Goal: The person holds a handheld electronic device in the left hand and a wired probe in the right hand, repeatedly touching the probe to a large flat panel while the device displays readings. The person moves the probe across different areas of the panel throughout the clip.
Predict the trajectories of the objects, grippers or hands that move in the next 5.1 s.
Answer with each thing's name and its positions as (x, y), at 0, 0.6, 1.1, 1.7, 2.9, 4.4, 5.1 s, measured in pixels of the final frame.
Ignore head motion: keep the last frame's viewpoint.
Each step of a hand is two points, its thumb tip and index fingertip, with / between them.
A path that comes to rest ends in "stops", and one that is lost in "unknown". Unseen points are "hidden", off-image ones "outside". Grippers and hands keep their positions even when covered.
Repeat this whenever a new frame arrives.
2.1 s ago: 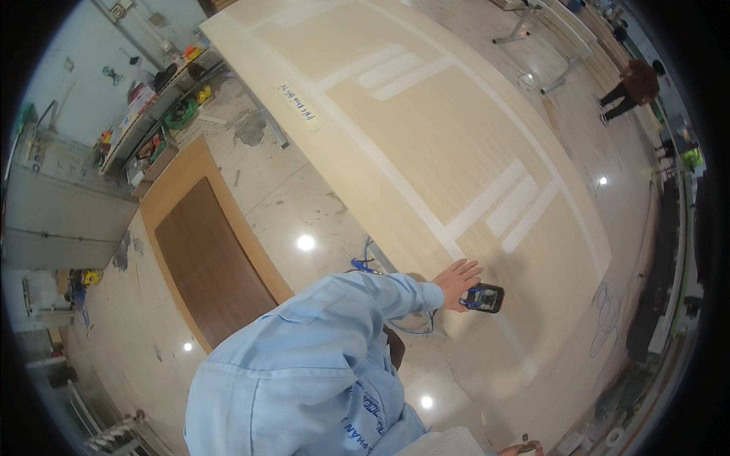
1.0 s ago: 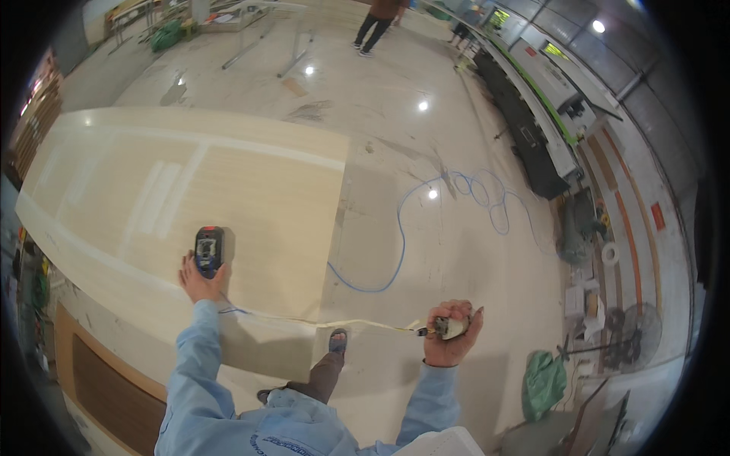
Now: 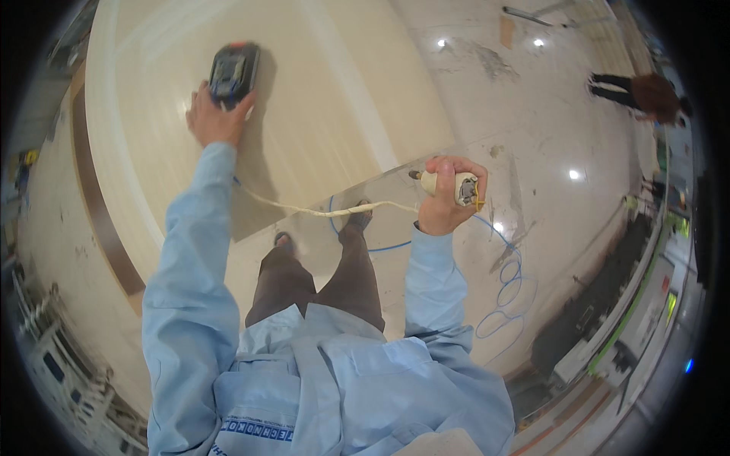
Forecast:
black battery pack with red button: (234, 74) (241, 79) (243, 76) (247, 76) (251, 78) (259, 65) (262, 60)
cream tape-wrapped probe tool with cable: (449, 186) (436, 179) (450, 180) (440, 155) (444, 165) (438, 115) (429, 93)
left hand: (254, 95)/(210, 81) (269, 81)/(218, 74) (270, 83)/(219, 75) (274, 82)/(223, 75) (276, 83)/(217, 72) (286, 78)/(226, 65) (286, 78)/(229, 64)
right hand: (443, 162)/(457, 165) (423, 159)/(439, 161) (441, 160)/(455, 162) (423, 133)/(439, 134) (427, 144)/(444, 145) (419, 95)/(435, 94) (409, 73)/(424, 72)

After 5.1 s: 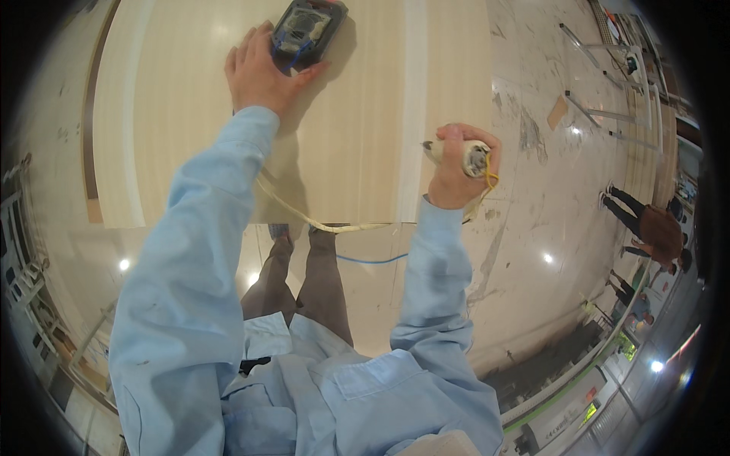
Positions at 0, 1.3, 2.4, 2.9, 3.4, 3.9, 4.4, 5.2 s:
black battery pack with red button: (306, 33) (309, 34) (234, 5) (240, 7) (261, 26) (272, 20) (276, 3) (277, 2)
cream tape-wrapped probe tool with cable: (461, 156) (460, 114) (481, 93) (483, 96) (487, 73) (470, 77) (473, 62) (463, 43)
left hand: (321, 64)/(269, 21) (318, 66)/(275, 27) outside/(220, 10) outside/(213, 1) (259, 54)/(227, 25) (280, 46)/(239, 25) (287, 28)/(244, 11) (285, 29)/(243, 11)
right hand: (451, 125)/(468, 132) (448, 87)/(464, 90) (462, 71)/(479, 72) (457, 74)/(478, 74) (473, 51)/(489, 55) (451, 56)/(467, 55) (446, 43)/(460, 43) (444, 22)/(458, 24)

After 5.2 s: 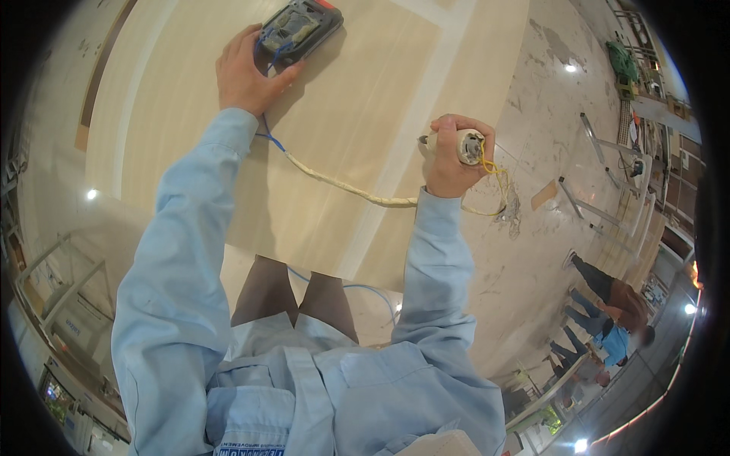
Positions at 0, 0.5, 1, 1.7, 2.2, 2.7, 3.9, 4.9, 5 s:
black battery pack with red button: (300, 32) (299, 33) (299, 33) (299, 33) (297, 33) (296, 34) (287, 41) (282, 53) (280, 53)
cream tape-wrapped probe tool with cable: (455, 145) (448, 146) (467, 123) (474, 134) (468, 144) (479, 115) (465, 87) (595, 200) (607, 228)
right hand: (447, 117)/(461, 123) (436, 118)/(450, 123) (452, 95)/(466, 102) (461, 103)/(474, 110) (458, 115)/(472, 120) (465, 88)/(477, 96) (456, 57)/(470, 65) (618, 180)/(614, 177) (629, 213)/(626, 208)

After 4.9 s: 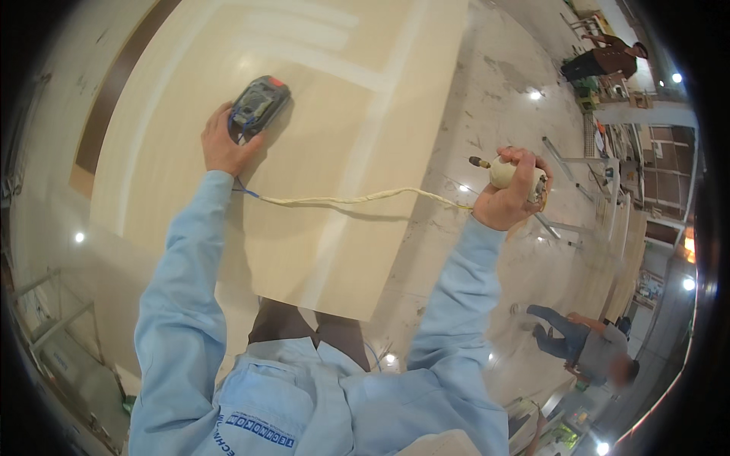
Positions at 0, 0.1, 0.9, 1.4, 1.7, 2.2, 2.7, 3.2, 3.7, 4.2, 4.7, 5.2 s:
black battery pack with red button: (259, 107) (258, 107) (237, 105) (281, 40) (290, 38) (288, 38) (289, 41) (288, 42) (284, 43) (279, 46) stops
cream tape-wrapped probe tool with cable: (514, 179) (533, 199) (480, 142) (393, 87) (393, 92) (392, 84) (401, 78) (410, 67) (404, 66) (397, 59) (414, 53) (420, 45)
left hand: (261, 133)/(235, 107) (264, 133)/(233, 112) (254, 120)/(217, 113) (291, 61)/(252, 48) (300, 61)/(260, 46) (299, 62)/(259, 47) (297, 64)/(257, 48) (296, 67)/(255, 50) (294, 66)/(253, 51) (287, 71)/(250, 56) stops
right hand: (528, 154)/(529, 155) (548, 177)/(548, 177) (472, 124)/(478, 123) (373, 79)/(384, 73) (373, 88)/(382, 78) (374, 75)/(384, 67) (380, 68)/(391, 62) (391, 58)/(401, 54) (389, 55)/(398, 51) (382, 47)/(392, 44) (395, 40)/(404, 39) (403, 33)/(411, 32)

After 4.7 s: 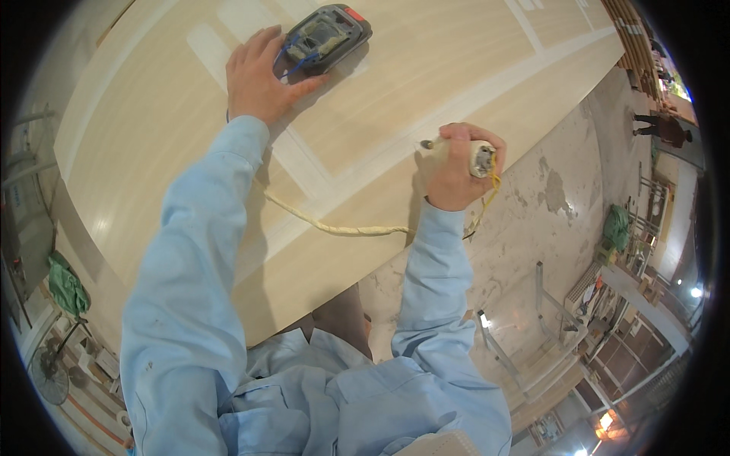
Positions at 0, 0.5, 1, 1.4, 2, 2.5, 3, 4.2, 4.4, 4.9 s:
black battery pack with red button: (324, 41) (320, 42) (316, 43) (313, 45) (309, 49) (375, 1) (371, 5) (363, 6) stops
cream tape-wrapped probe tool with cable: (464, 155) (479, 151) (471, 130) (482, 132) (493, 127) (502, 118) (497, 119) (520, 110) (512, 105) (523, 100)
left hand: (312, 75)/(285, 35) (315, 80)/(281, 38) (303, 80)/(279, 37) (308, 82)/(277, 39) (303, 84)/(274, 41) (383, 31)/outside (379, 35)/(331, 1) (371, 36)/(323, 6) (370, 38)/(325, 6) (363, 40)/(322, 5)
right hand: (456, 125)/(468, 129) (472, 122)/(483, 126) (470, 105)/(479, 109) (480, 103)/(490, 110) (490, 100)/(500, 106) (498, 91)/(508, 98) (495, 96)/(504, 101) (513, 84)/(520, 91) (513, 83)/(520, 90) (519, 76)/(527, 83)

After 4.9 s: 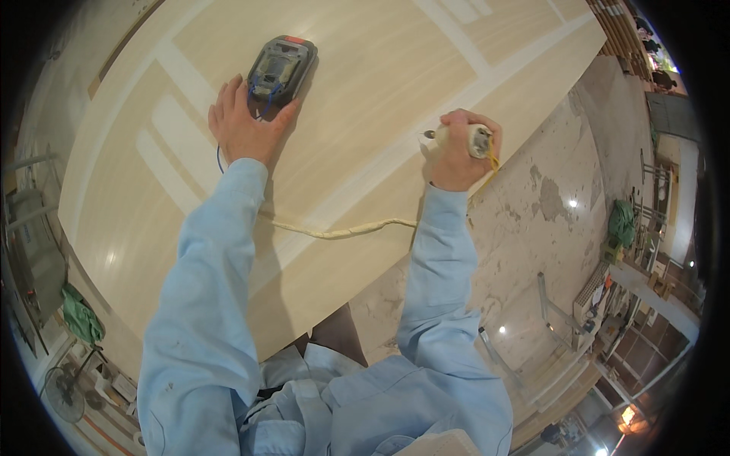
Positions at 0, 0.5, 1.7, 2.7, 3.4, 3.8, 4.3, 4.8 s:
black battery pack with red button: (281, 72) (278, 73) (304, 51) (368, 24) (362, 23) (358, 25) stops
cream tape-wrapped probe tool with cable: (463, 139) (477, 144) (490, 126) (495, 128) (500, 120) (494, 113) (501, 108) (497, 106)
left hand: (290, 105)/(246, 77) (292, 105)/(244, 82) (315, 81)/(270, 57) (377, 51)/(330, 23) (371, 52)/(325, 25) (367, 53)/(321, 25) stops
right hand: (456, 112)/(468, 116) (465, 116)/(476, 120) (485, 103)/(496, 109) (480, 104)/(492, 107) (490, 96)/(500, 99) (485, 89)/(496, 93) (488, 85)/(500, 90) (489, 85)/(499, 89)

